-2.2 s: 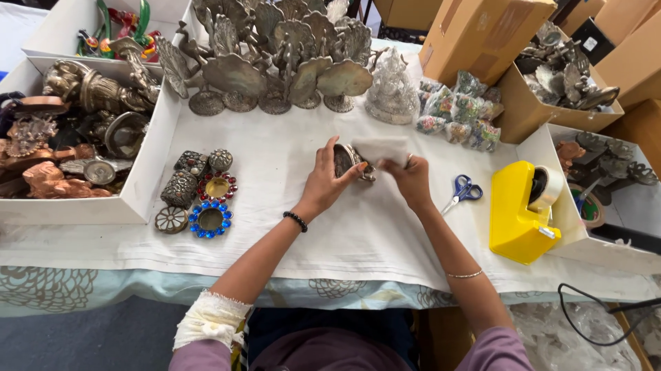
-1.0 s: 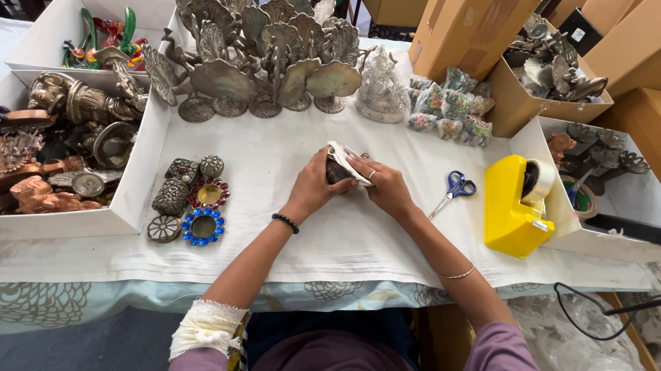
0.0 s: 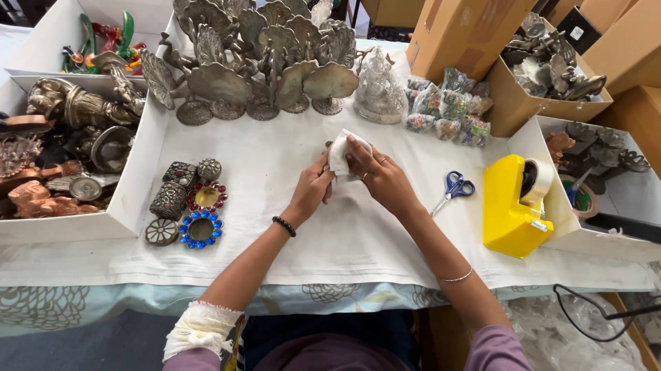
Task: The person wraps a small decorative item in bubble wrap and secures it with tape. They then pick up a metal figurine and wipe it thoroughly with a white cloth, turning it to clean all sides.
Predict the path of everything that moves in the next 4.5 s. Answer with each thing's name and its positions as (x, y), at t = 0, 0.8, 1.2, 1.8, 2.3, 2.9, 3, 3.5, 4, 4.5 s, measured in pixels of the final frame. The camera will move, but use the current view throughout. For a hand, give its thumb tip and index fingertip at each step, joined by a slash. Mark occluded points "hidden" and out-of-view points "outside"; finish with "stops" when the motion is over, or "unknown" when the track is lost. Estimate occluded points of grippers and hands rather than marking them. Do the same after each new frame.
small metal deity figurine with round base: (330, 158) (338, 148) (340, 154) (345, 165) (343, 163) (333, 152) (331, 153) (346, 169) (329, 162) (336, 165)
white wiping cloth: (343, 153) (332, 158) (382, 145) (353, 152) (372, 159) (352, 180) (349, 184) (368, 164) (353, 174) (361, 164)
left hand: (333, 166)/(340, 150) (326, 153)/(330, 134) (328, 157)/(331, 139) (351, 178)/(351, 155) (347, 173)/(349, 147) (336, 162)/(332, 151) (337, 163)/(340, 153) (354, 183)/(343, 154) (332, 169)/(340, 152) (325, 171)/(349, 151)
right hand: (356, 173)/(352, 158) (354, 177)/(336, 154) (374, 156)/(378, 134) (368, 168)/(350, 152) (363, 161)/(364, 146) (352, 192)/(338, 186) (361, 188)/(347, 177) (362, 169)/(360, 178) (351, 182)/(345, 169) (374, 170)/(363, 158)

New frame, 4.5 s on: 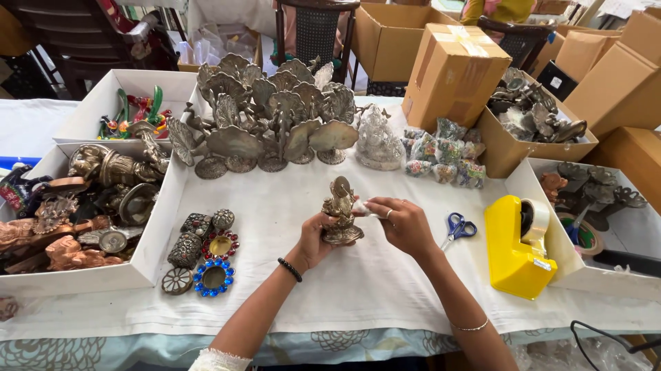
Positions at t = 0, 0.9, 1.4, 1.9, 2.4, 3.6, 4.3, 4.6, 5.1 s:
small metal deity figurine with round base: (341, 211) (349, 216) (355, 226) (354, 224) (355, 226) (341, 212) (341, 202) (346, 207) (339, 197)
white wiping cloth: (365, 210) (403, 199) (404, 193) (401, 197) (400, 207) (369, 193) (352, 214) stops
left hand: (331, 217)/(353, 199) (345, 223)/(362, 208) (354, 233)/(366, 216) (349, 232)/(363, 217) (354, 236)/(362, 227) (327, 197)/(352, 214) (326, 192)/(357, 212) (331, 196)/(357, 210) (336, 200)/(353, 213)
right hand: (377, 216)/(365, 205) (405, 190)/(391, 182) (408, 185)/(396, 184) (412, 188)/(391, 184) (408, 199)/(389, 195) (368, 208)/(380, 177) (358, 224)/(354, 210) (351, 230)/(348, 213) (348, 224)/(343, 212)

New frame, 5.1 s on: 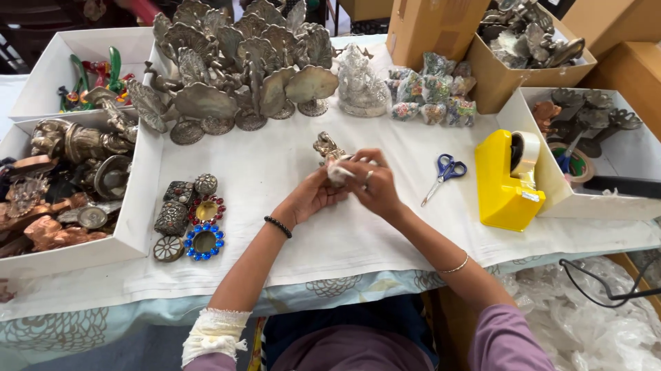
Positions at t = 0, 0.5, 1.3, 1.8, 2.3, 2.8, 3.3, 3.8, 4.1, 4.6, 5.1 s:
small metal deity figurine with round base: (329, 154) (337, 169) (334, 169) (332, 179) (350, 167) (338, 167) (346, 178) (345, 157) (340, 156) (343, 185) (346, 188)
white wiping cloth: (339, 173) (367, 143) (361, 154) (328, 160) (357, 160) (376, 139) (346, 152) (356, 161) (355, 168) stops
left hand: (326, 157)/(346, 169) (359, 187)/(343, 163) (353, 182)/(322, 163) (326, 171)/(326, 156) (354, 180)/(331, 142) (333, 165)/(333, 149) (338, 181)/(339, 153) (336, 176)/(336, 147) (328, 173)/(331, 147) (339, 182)/(351, 173) (361, 217)/(352, 157)
right hand: (340, 182)/(334, 170) (381, 142)/(379, 131) (358, 165)/(360, 132) (336, 205)/(322, 155) (356, 172)/(353, 153) (372, 151)/(369, 135) (346, 184)/(345, 144) (347, 174)/(352, 151) (345, 186)/(352, 155) (356, 173)/(341, 155) (356, 189)/(351, 158)

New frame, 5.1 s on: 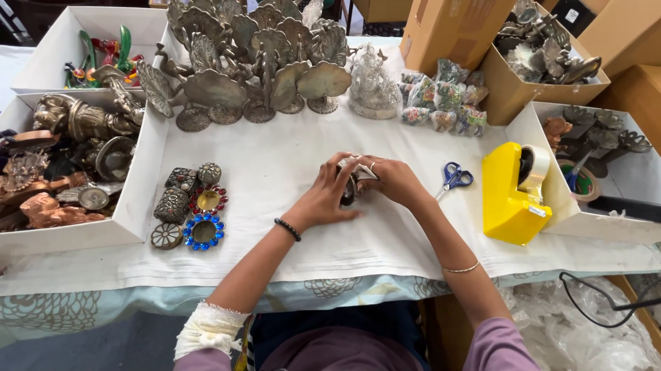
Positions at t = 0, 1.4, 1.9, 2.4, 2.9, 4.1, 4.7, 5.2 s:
small metal deity figurine with round base: (349, 188) (355, 178) (338, 170) (340, 173) (344, 172) (357, 171) (337, 167) (340, 166)
white wiping cloth: (359, 167) (373, 157) (349, 166) (355, 170) (362, 168) (380, 144) (356, 167) (354, 170)
left hand: (362, 218)/(357, 157) (352, 201)/(355, 153) (353, 179)/(335, 143) (349, 191)/(345, 143) (355, 185)/(342, 148) (350, 174)/(336, 151) (345, 168)/(332, 148) (348, 168)/(335, 154)
right hand: (358, 189)/(354, 158) (361, 163)/(368, 169) (349, 200)/(346, 147) (348, 197)/(349, 146) (361, 190)/(349, 154) (380, 153)/(375, 154) (349, 187)/(347, 150) (347, 186)/(348, 155)

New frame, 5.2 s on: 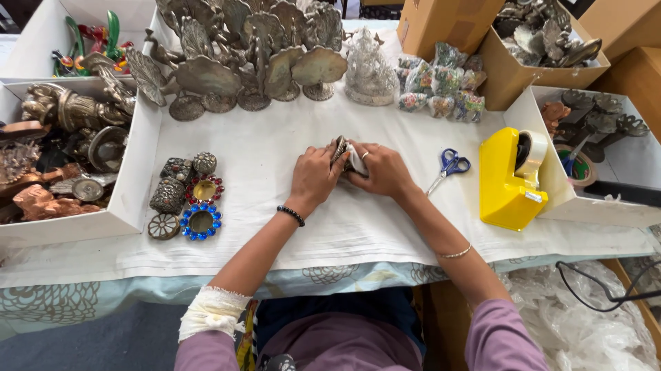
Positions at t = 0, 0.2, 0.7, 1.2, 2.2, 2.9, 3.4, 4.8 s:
small metal deity figurine with round base: (341, 155) (332, 155) (325, 170) (354, 157) (344, 146) (347, 146) (338, 155) (320, 143)
white wiping cloth: (355, 159) (347, 154) (335, 160) (384, 140) (363, 145) (372, 145) (371, 152) (336, 169)
left hand: (349, 157)/(336, 142) (342, 150)/(333, 163) (321, 158)/(326, 153) (346, 164)/(340, 162) (342, 167)/(327, 147) (347, 178)/(329, 148) (351, 171)/(332, 144) (328, 155)/(334, 147)
right hand: (348, 175)/(348, 143) (351, 171)/(346, 148) (344, 176)/(330, 159) (371, 133)/(372, 135) (355, 153)/(369, 121) (353, 156)/(369, 133) (369, 149)/(364, 138) (343, 170)/(339, 142)

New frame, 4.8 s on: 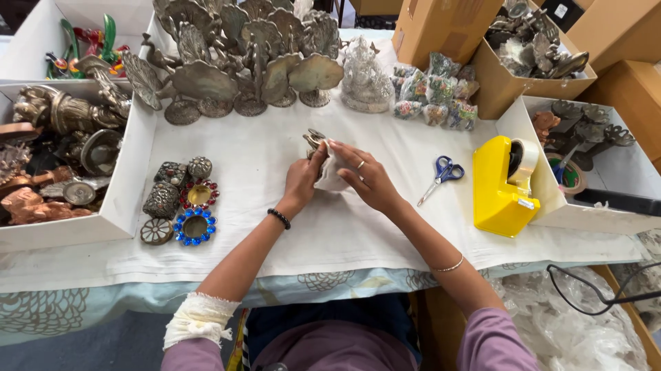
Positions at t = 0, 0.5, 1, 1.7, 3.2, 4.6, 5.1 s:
small metal deity figurine with round base: (316, 146) (323, 148) (330, 158) (327, 150) (318, 149) (330, 147) (342, 163)
white wiping cloth: (332, 171) (347, 163) (344, 161) (352, 161) (333, 156) (363, 166) (391, 125)
left hand: (323, 158)/(330, 150) (326, 145)/(324, 174) (329, 156)/(350, 163) (338, 164)/(344, 144) (313, 140)/(334, 147) (342, 159)/(350, 161) (335, 181)/(356, 158)
right hand: (339, 173)/(335, 145) (350, 161)/(350, 146) (352, 171)/(352, 164) (348, 167)/(344, 161) (342, 167)/(336, 151) (347, 168)/(345, 167) (398, 130)/(398, 123)

